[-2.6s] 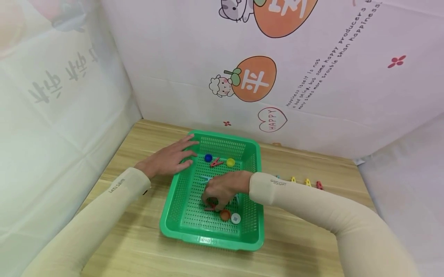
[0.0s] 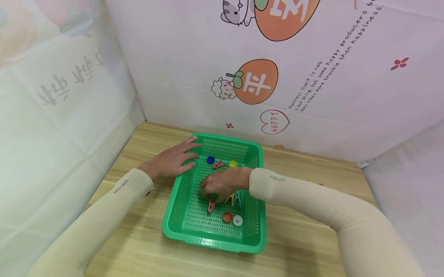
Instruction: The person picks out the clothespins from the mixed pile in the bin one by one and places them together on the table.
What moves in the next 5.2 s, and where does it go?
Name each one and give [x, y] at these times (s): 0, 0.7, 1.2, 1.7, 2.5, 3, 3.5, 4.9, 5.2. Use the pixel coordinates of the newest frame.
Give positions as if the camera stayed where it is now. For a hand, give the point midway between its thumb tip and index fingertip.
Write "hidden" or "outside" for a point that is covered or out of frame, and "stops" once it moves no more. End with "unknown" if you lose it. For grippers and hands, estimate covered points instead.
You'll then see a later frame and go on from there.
red clothespin: [211, 206] [220, 193] [229, 184] [244, 178] [272, 173] [285, 176] [292, 183] [288, 195] [287, 197]
right hand: [218, 202] [229, 192] [240, 184] [255, 180] [283, 179] [296, 183] [303, 190] [295, 202] [293, 205]

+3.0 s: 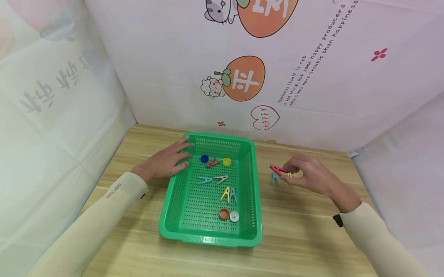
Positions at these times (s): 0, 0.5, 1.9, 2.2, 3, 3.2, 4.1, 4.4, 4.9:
red clothespin: [277, 170] [284, 176] [281, 188] [280, 191] [278, 195] stops
right hand: [288, 176] [295, 183] [288, 195] [287, 198] [285, 202] [285, 203] [282, 204] [284, 203] [290, 191]

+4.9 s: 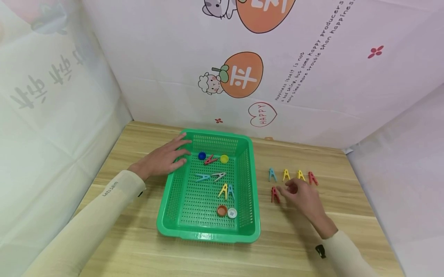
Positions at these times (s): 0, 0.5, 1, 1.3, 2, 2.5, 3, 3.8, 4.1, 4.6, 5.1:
right hand: [287, 187] [279, 174] [260, 165] [249, 162] [230, 163] [218, 169] [210, 173] [205, 176] [204, 178] [203, 186] [206, 186]

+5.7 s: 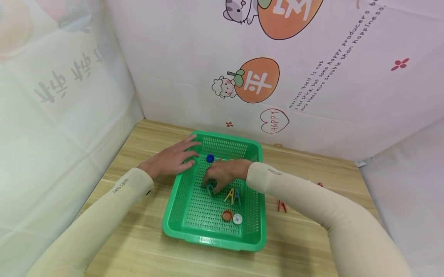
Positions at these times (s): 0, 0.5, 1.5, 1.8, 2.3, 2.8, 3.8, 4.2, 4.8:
light blue clothespin: [210, 189] [210, 192] [215, 180] [221, 177] [236, 173] [253, 171] [287, 176] [297, 184] [304, 196]
right hand: [212, 191] [213, 198] [223, 187] [229, 184] [242, 182] [259, 181] [290, 185] [300, 191] [307, 201]

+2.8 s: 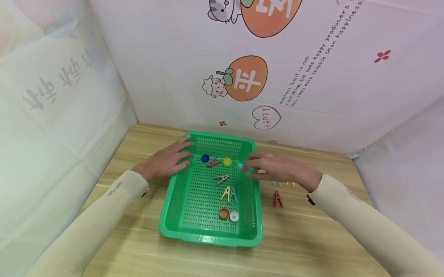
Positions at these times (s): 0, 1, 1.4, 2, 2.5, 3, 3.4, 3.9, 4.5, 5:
light blue clothespin: [245, 168] [278, 171] [288, 178] [296, 190] [296, 195] [292, 196] stops
right hand: [252, 178] [283, 180] [293, 186] [300, 196] [299, 199] [294, 200] [293, 200] [292, 201] [299, 197] [287, 181]

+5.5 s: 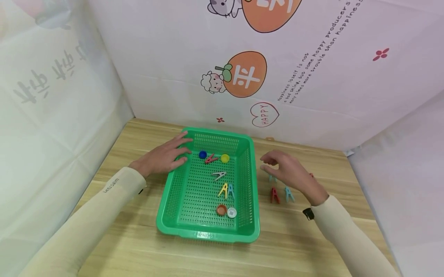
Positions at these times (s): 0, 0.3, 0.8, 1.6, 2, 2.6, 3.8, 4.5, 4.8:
right hand: [266, 165] [256, 158] [240, 153] [221, 152] [217, 153] [214, 159] [215, 161] [218, 161] [223, 160]

